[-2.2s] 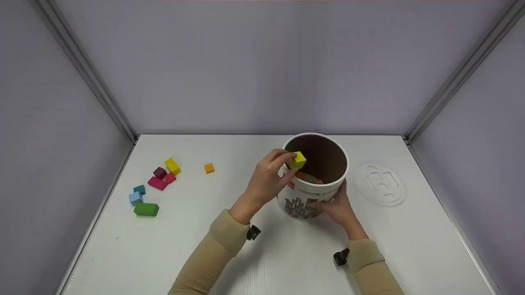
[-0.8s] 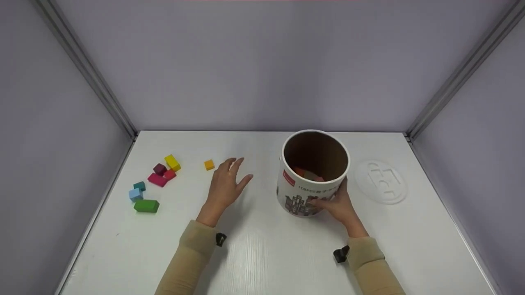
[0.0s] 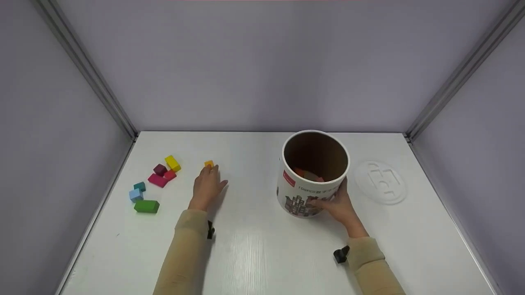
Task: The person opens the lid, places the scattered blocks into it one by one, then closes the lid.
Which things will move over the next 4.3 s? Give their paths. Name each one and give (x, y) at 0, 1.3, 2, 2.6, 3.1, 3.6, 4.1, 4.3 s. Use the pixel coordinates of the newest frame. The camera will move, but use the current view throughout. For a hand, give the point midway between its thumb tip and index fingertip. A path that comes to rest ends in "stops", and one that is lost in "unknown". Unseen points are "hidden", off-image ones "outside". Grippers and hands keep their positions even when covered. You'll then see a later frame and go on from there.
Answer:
small orange cube block: (209, 164) hidden (223, 175) (242, 162) (260, 157) (280, 158) (300, 155) (300, 156)
left hand: (220, 174) (211, 179) (222, 173) (243, 161) (260, 156) (281, 159) (300, 158) (301, 158)

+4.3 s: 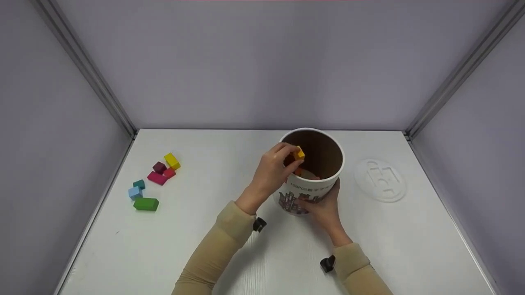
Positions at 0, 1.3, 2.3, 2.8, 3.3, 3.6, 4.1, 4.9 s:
green rectangular block: (146, 204) (146, 204) (152, 203) (154, 202) (155, 202) (160, 199) (176, 183) (220, 156)
left hand: (300, 156) (205, 179) (156, 199) (153, 203) (153, 202) (160, 198) (180, 182) (224, 159)

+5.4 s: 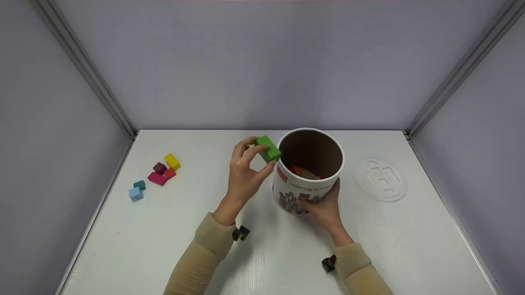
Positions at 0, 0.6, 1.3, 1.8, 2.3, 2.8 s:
green rectangular block: (268, 149) (291, 149) hidden hidden hidden hidden
left hand: (270, 154) (292, 154) (299, 154) (273, 158) (236, 166) (194, 177)

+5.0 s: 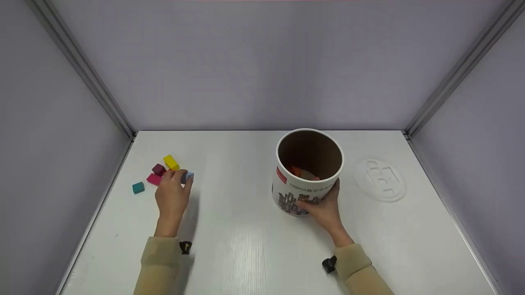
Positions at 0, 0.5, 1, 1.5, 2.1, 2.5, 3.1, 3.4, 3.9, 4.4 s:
light blue cube block: (189, 177) (223, 166) (266, 158) (294, 159) hidden hidden hidden hidden hidden hidden
left hand: (188, 175) (222, 167) (265, 162) (293, 162) (290, 155) (250, 159) (202, 173) (182, 178) (160, 183) (157, 189)

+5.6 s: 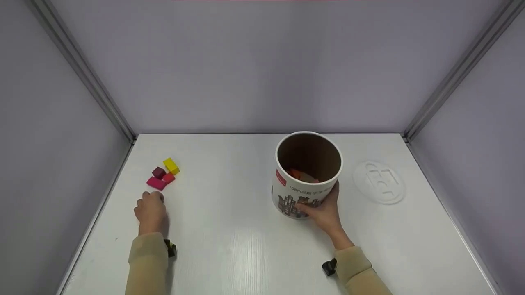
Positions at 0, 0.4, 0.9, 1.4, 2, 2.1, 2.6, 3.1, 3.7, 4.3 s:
teal cube block: hidden (175, 193) (206, 178) (248, 166) (285, 162) (288, 162) hidden hidden hidden hidden
left hand: (159, 200) (173, 192) (207, 178) (250, 168) (286, 164) (289, 165) (291, 158) (253, 159) (209, 179) (173, 184)

